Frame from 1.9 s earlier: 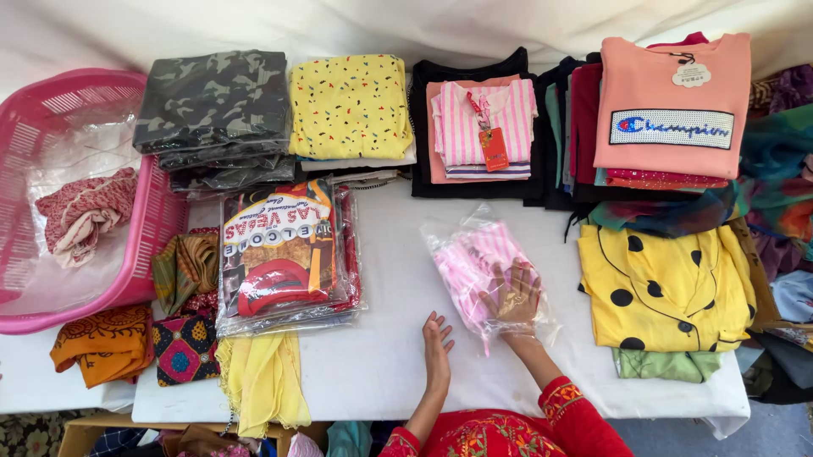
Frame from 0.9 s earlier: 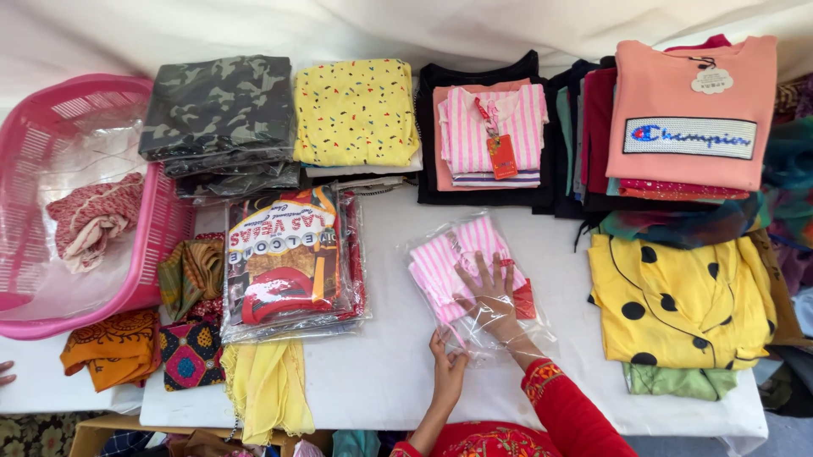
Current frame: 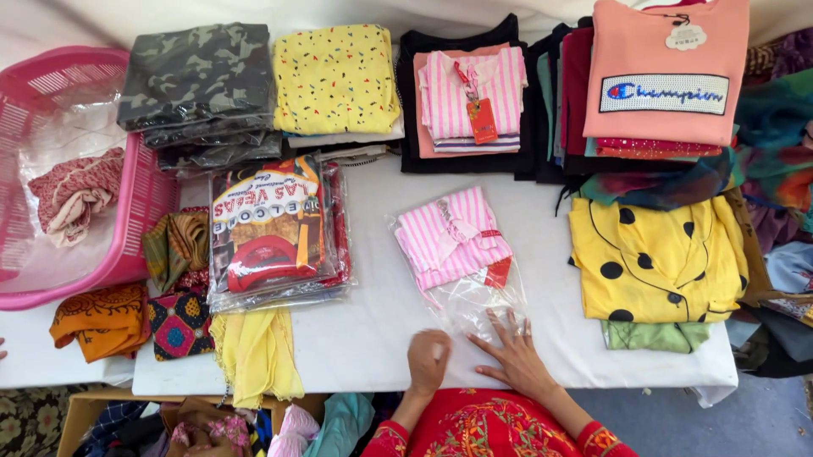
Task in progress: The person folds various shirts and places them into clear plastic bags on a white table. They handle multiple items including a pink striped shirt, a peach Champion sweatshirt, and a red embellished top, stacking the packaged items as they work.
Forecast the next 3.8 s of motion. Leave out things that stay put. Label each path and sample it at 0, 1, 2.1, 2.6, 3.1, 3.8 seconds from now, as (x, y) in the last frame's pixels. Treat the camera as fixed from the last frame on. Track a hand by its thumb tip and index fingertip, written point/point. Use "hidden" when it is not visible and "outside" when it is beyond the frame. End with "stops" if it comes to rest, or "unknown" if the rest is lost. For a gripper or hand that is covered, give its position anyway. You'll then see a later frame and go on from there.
pink striped shirt in clear plastic bag: (452, 244) (452, 261) (446, 254) (442, 256) (445, 258) (449, 262)
left hand: (445, 337)/(437, 332) (445, 343)/(441, 325) (437, 362)/(428, 365) (408, 365)/(401, 370) (417, 382)/(412, 381) (436, 333)/(428, 313)
right hand: (476, 369)/(467, 331) (490, 367)/(479, 343) (510, 318)/(529, 309) (510, 338)/(503, 327) (471, 316)/(465, 284) (502, 366)/(493, 333)

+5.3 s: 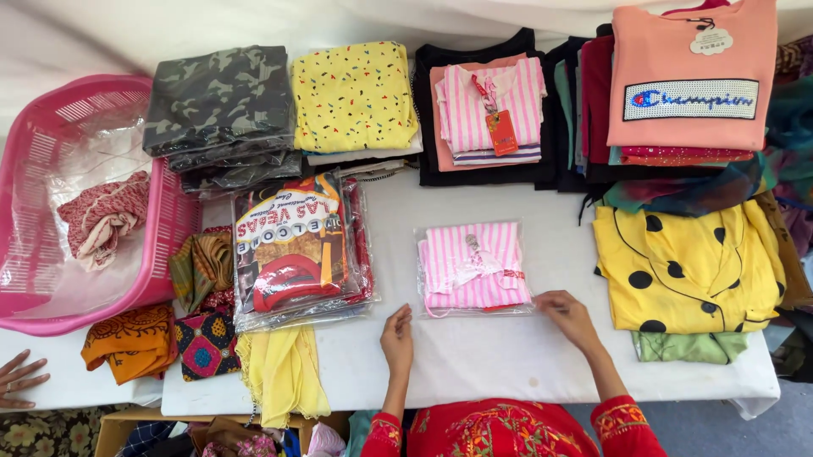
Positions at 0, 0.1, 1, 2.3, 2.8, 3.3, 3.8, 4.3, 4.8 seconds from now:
pink striped shirt in clear plastic bag: (474, 267) (475, 265) (472, 277) (470, 278) (471, 281) (469, 281) (468, 280) (474, 279) (483, 281)
left hand: (406, 324)/(406, 306) (402, 306)/(401, 291) (468, 299)/(455, 267) (465, 295)/(452, 265) (470, 273)/(453, 245) (467, 273)/(449, 246) (466, 274)/(448, 245) (414, 293)/(404, 284) (434, 282)/(429, 283)
right hand: (544, 307)/(538, 302) (552, 277)/(554, 269) (480, 300)/(492, 265) (478, 298)/(488, 263) (474, 271)/(487, 239) (472, 273)/(486, 241) (473, 272)/(486, 240) (539, 282)/(549, 276) (530, 282)/(543, 276)

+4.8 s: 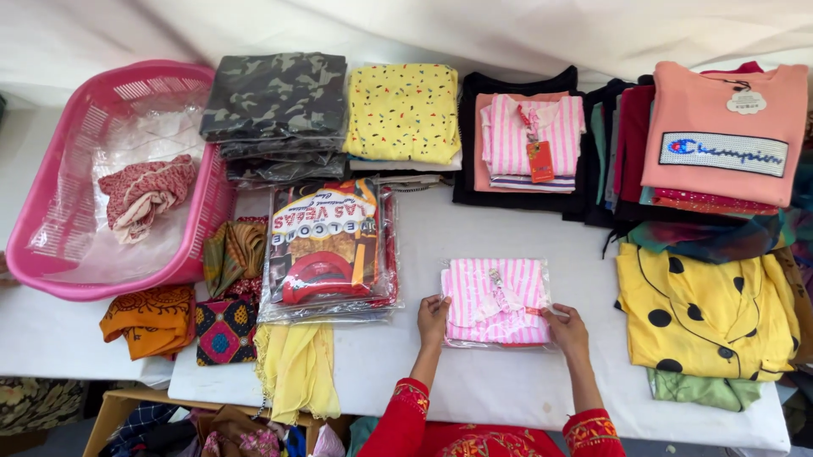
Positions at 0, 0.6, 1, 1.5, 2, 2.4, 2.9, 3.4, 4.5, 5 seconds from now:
pink striped shirt in clear plastic bag: (497, 302) (410, 238) (337, 237) (343, 238) (339, 240) (335, 235) (324, 234) stops
clear plastic bag: hidden hidden hidden hidden hidden hidden (149, 226) (137, 226) (441, 328) (481, 325)
left hand: (449, 296)/(443, 297) (346, 249)/(330, 240) (280, 237)/(272, 225) (337, 242)/(314, 215) (334, 244)/(312, 217) (308, 238)/(293, 214) (186, 264)/(169, 266) (184, 261)/(182, 262) (515, 394)/(519, 391) unknown
right hand: (543, 308)/(555, 305) (465, 260)/(473, 233) (375, 239)/(395, 205) (339, 253)/(343, 213) (338, 255)/(344, 217) (349, 241)/(359, 205) (539, 356)/(563, 335) (536, 375)/(565, 352) (520, 347)/(539, 315) (503, 366)/(503, 337)

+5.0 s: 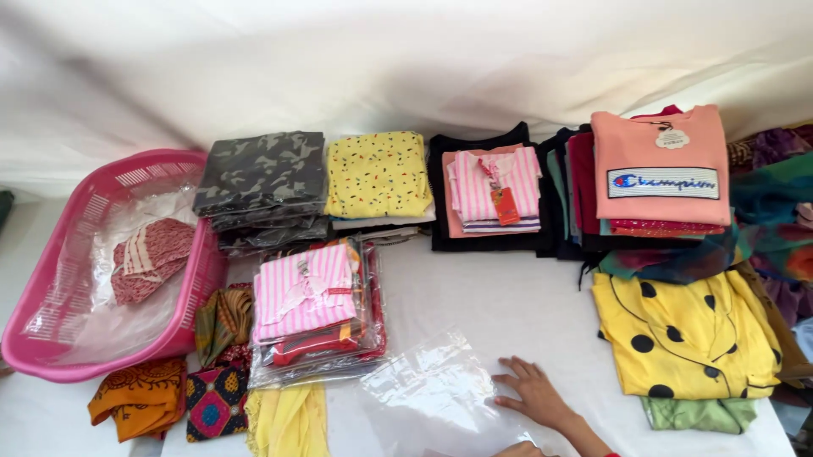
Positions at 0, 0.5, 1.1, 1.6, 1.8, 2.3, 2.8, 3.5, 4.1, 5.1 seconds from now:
clear plastic bag: (472, 364) (507, 356) (495, 328) (474, 324) (471, 322) (457, 334) (462, 330) (456, 322) stops
peach Champion sweatshirt: (662, 169) (662, 169) (662, 169) (662, 169) (662, 169) (662, 169) (662, 169) (649, 161) (666, 156) (676, 144)
right hand: (498, 403)/(495, 374) (561, 347)/(581, 327) (560, 357)/(566, 331) (557, 364)/(556, 349) (560, 356)/(559, 346) (527, 355)/(518, 348) (540, 333)/(529, 327) (545, 340)/(536, 329) (541, 333)/(534, 317) unknown

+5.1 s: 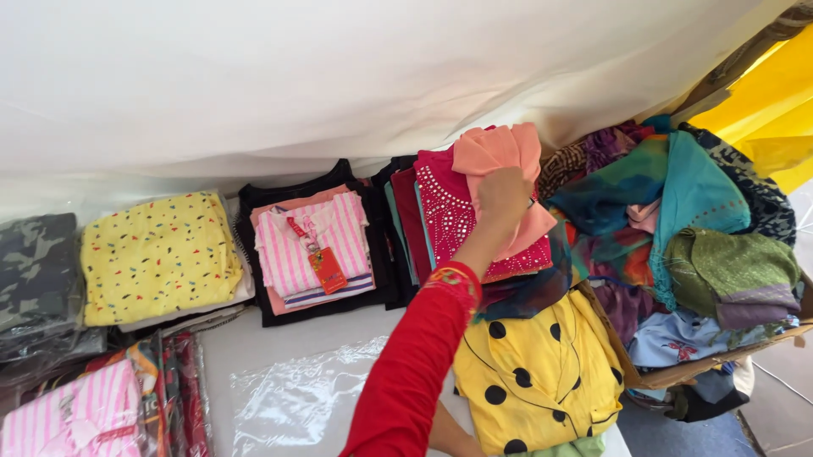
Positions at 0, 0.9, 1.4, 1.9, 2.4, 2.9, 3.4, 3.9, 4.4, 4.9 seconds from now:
clear plastic bag: (318, 404) (311, 423) (313, 432) (324, 419) (317, 422) (318, 426) (321, 430) (317, 433) (315, 429) (321, 422)
peach Champion sweatshirt: (506, 188) (385, 412) outside (414, 418) (419, 454) outside outside outside outside outside
left hand: (519, 181)/(515, 186) (382, 407)/(385, 400) (384, 444)/(384, 425) (386, 449)/(375, 409) (389, 448)/(392, 418) (378, 444)/(390, 416) (365, 452)/(374, 423) (362, 450)/(370, 422) (364, 452)/(371, 423) (369, 451)/(376, 421)

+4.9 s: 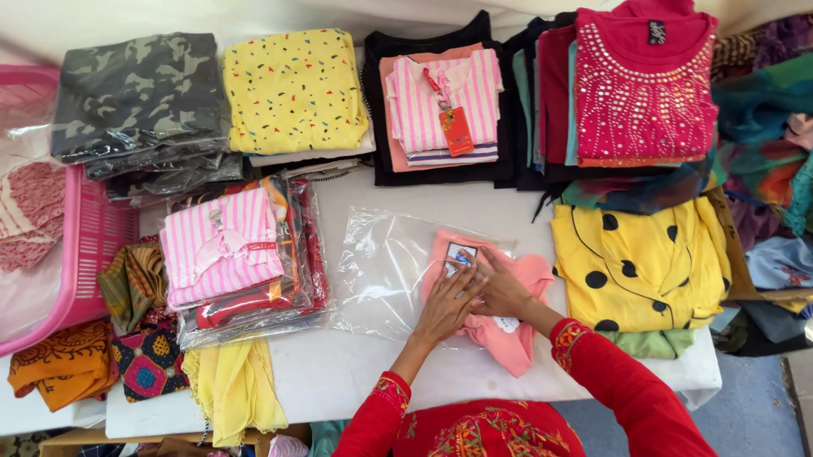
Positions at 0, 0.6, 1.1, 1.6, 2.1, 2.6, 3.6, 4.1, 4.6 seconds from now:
clear plastic bag: (423, 274) (429, 273) (428, 271) (429, 273) (474, 287) (477, 282) (475, 279) (471, 274) (468, 257)
peach Champion sweatshirt: (489, 293) (441, 281) (421, 278) (405, 273) (468, 265) (472, 263) (468, 258) (465, 260) (466, 252)
left hand: (476, 300)/(487, 277) (476, 328)/(472, 294) (444, 352)/(436, 326) (399, 350)/(379, 338) (424, 298)/(399, 280) (411, 319)/(402, 307) (440, 328)/(418, 310) (438, 337)/(415, 315) (416, 335)/(414, 328)
right hand: (462, 309)/(449, 274) (426, 310)/(400, 297) (410, 317)/(380, 298) (402, 279)/(384, 254) (476, 308)/(467, 269) (440, 327)/(433, 295) (519, 366)/(525, 337) (548, 307)/(559, 295) (554, 302)/(551, 297)

